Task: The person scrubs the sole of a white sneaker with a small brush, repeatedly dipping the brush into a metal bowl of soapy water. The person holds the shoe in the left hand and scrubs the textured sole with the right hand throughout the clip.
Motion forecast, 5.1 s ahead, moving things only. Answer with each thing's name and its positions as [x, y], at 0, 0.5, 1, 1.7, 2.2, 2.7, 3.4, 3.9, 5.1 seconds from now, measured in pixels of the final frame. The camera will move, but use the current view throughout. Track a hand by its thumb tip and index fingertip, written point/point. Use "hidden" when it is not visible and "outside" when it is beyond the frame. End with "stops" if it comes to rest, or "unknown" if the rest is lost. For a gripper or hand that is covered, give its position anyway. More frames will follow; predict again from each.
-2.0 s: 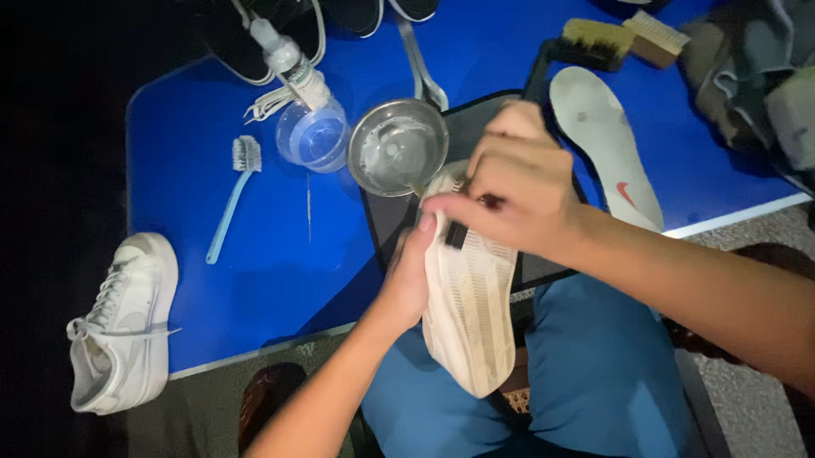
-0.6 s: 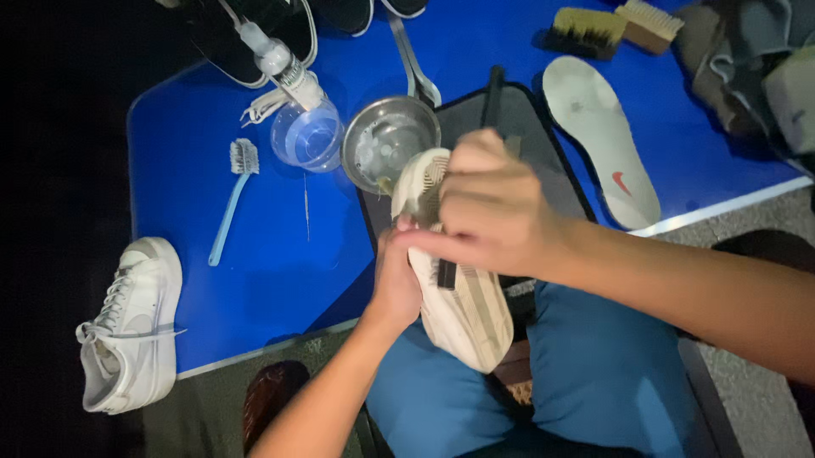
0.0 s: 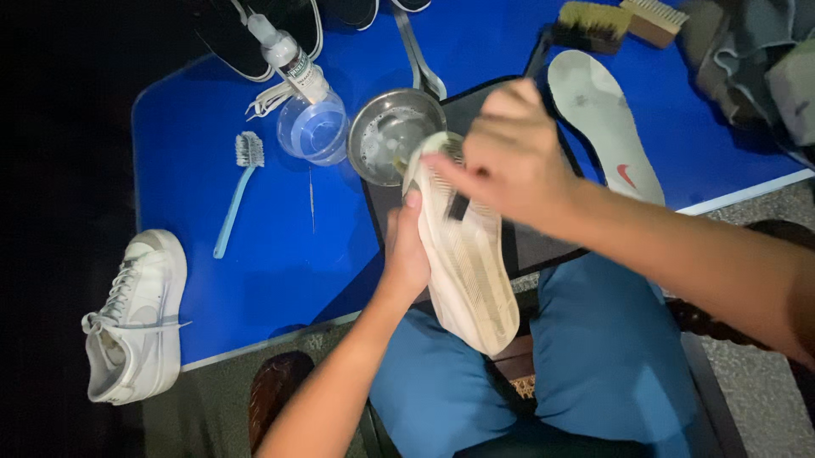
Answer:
small black scrubbing brush: [499, 132] [505, 126] [483, 176] [503, 148] [508, 135] [507, 141] [505, 140] [507, 131] [477, 124]
left hand: [415, 195]/[435, 220] [416, 171]/[447, 182] [418, 174]/[439, 181] [427, 174]/[442, 191] [428, 174]/[448, 189] [432, 175]/[449, 189] [430, 184]/[445, 209] [437, 185]/[447, 217] [431, 196]/[425, 230]
right hand: [424, 157]/[486, 173] [430, 139]/[482, 158] [417, 177]/[460, 202] [444, 154]/[489, 178] [449, 144]/[494, 166] [444, 149]/[488, 175] [439, 156]/[487, 179] [448, 134]/[497, 159] [410, 157]/[465, 163]

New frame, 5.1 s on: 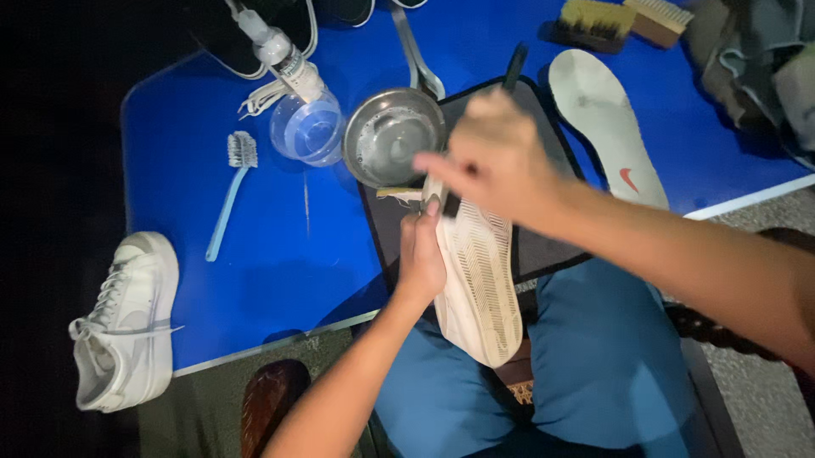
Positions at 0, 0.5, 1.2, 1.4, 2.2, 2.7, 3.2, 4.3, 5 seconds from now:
small black scrubbing brush: [485, 132] [504, 123] [491, 162] [500, 131] [526, 128] [534, 116] [534, 119] [548, 124] [507, 164]
left hand: [434, 203]/[428, 238] [434, 213]/[443, 243] [439, 216]/[444, 244] [437, 207]/[449, 233] [442, 218]/[452, 234] [441, 219]/[449, 236] [442, 228]/[449, 243] [431, 208]/[466, 217] [427, 200]/[452, 207]
right hand: [414, 165]/[472, 172] [436, 148]/[493, 167] [434, 190]/[486, 201] [436, 162]/[495, 172] [460, 133]/[514, 158] [469, 110]/[523, 143] [462, 133]/[514, 157] [493, 94]/[542, 126] [435, 201]/[470, 193]

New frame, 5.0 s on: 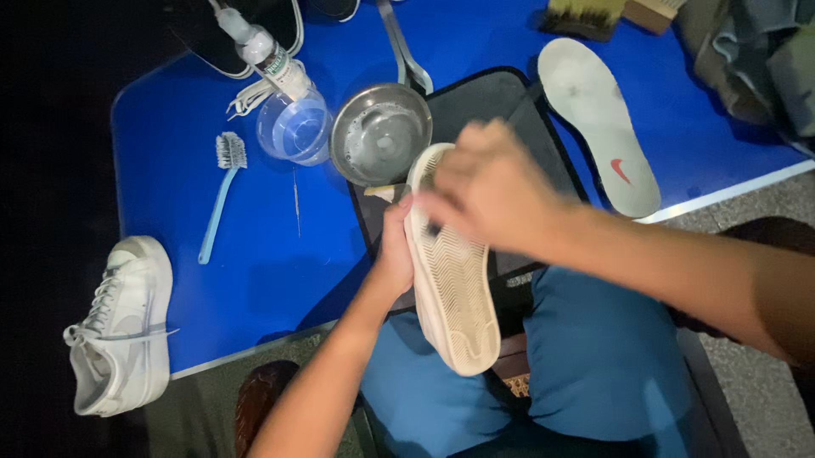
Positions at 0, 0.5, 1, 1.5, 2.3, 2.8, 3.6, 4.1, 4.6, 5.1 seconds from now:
small black scrubbing brush: [485, 159] [488, 145] [489, 150] [487, 188] [497, 170] [494, 172] [485, 145] [494, 134] [499, 133] [485, 168]
left hand: [410, 198]/[436, 203] [421, 185]/[440, 191] [417, 183]/[439, 195] [417, 186]/[439, 194] [415, 184]/[435, 186] [415, 178]/[434, 181] [420, 196]/[447, 187] [414, 199]/[435, 190] [421, 230]/[414, 209] [417, 224]/[411, 202]
right hand: [413, 199]/[450, 189] [431, 158]/[461, 170] [426, 168]/[467, 175] [419, 209]/[460, 213] [431, 181]/[467, 190] [424, 186]/[460, 195] [424, 210]/[474, 174] [429, 157]/[480, 162] [441, 145]/[489, 151] [422, 180]/[475, 187]

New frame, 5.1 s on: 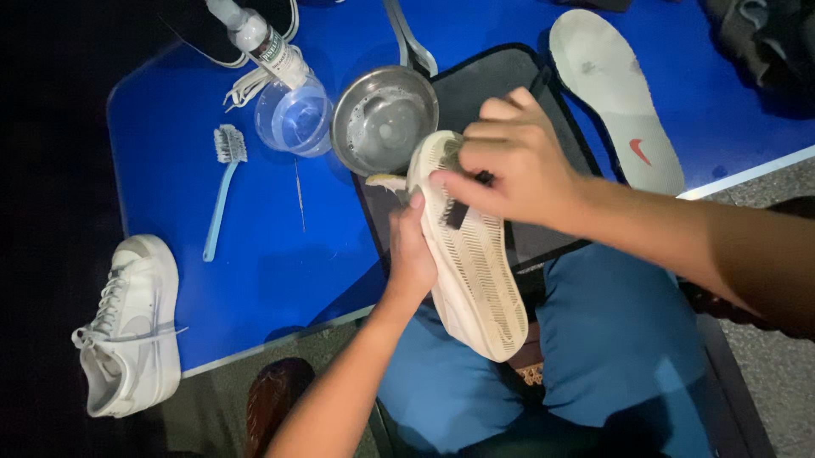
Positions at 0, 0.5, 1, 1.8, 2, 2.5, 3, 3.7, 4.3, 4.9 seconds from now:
small black scrubbing brush: [498, 155] [498, 158] [493, 159] [506, 130] [501, 140] [494, 148] [499, 134] stops
left hand: [424, 215]/[417, 192] [420, 194]/[432, 231] [412, 198]/[429, 229] [411, 199]/[424, 234] [413, 201]/[430, 234] [408, 209]/[435, 224] [417, 209]/[433, 230] [414, 212]/[432, 229] [418, 209]/[429, 240] [420, 211]/[430, 241]
right hand: [430, 170]/[487, 176] [432, 172]/[487, 178] [427, 170]/[487, 181] [445, 141]/[493, 161] [439, 154]/[487, 169] [430, 162]/[480, 178] [439, 151]/[492, 163] [434, 159]/[486, 168] [436, 145]/[492, 154] [431, 152]/[493, 161]

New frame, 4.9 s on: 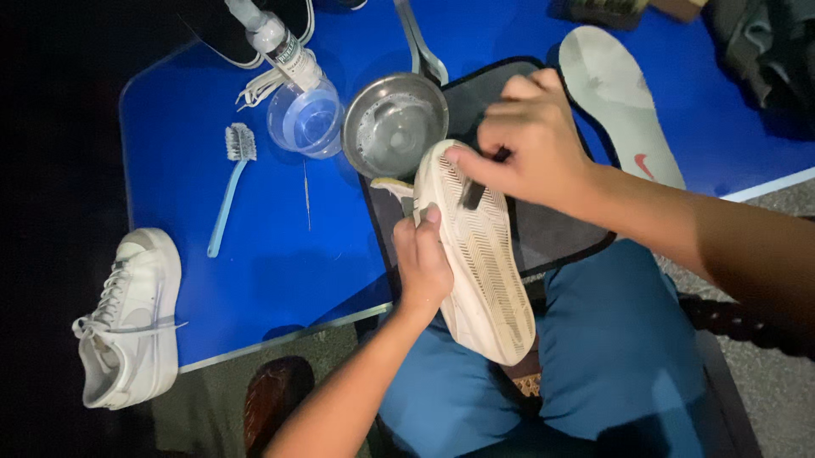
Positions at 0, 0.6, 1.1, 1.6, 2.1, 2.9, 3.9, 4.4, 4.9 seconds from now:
small black scrubbing brush: [512, 137] [510, 130] [507, 126] [504, 129] [508, 116] [517, 104] [527, 102] [521, 105] [523, 113]
left hand: [429, 212]/[437, 242] [431, 202]/[428, 234] [433, 212]/[437, 238] [431, 222]/[436, 225] [442, 214]/[441, 243] [449, 217]/[446, 243] [441, 222]/[439, 236] stops
right hand: [444, 153]/[505, 164] [447, 140]/[501, 154] [438, 144]/[499, 153] [430, 151]/[498, 158] [442, 134]/[501, 143] [442, 122]/[512, 133] [442, 123]/[513, 135] [441, 130]/[508, 141] [444, 133]/[517, 147]

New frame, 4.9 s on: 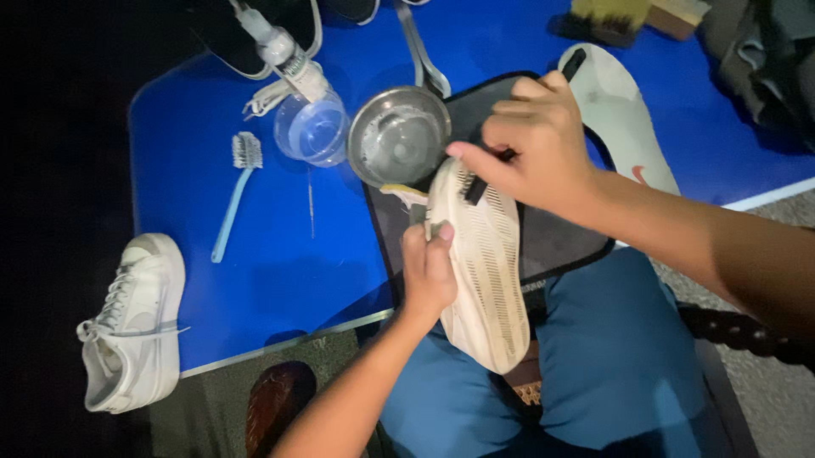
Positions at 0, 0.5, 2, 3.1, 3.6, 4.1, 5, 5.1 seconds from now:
small black scrubbing brush: [523, 129] [514, 157] [535, 112] [518, 131] [518, 147] [522, 118] [517, 147] [525, 130]
left hand: [443, 234]/[442, 240] [448, 231]/[441, 257] [450, 225]/[438, 256] [442, 234]/[439, 239] [442, 234]/[441, 246] [445, 233]/[441, 249] [444, 238]/[443, 246] [449, 237]/[447, 252]
right hand: [448, 146]/[517, 160] [436, 190]/[495, 193] [461, 128]/[526, 146] [438, 160]/[502, 168] [442, 161]/[509, 180] [452, 129]/[509, 148] [445, 168]/[505, 181] [452, 157]/[513, 168]

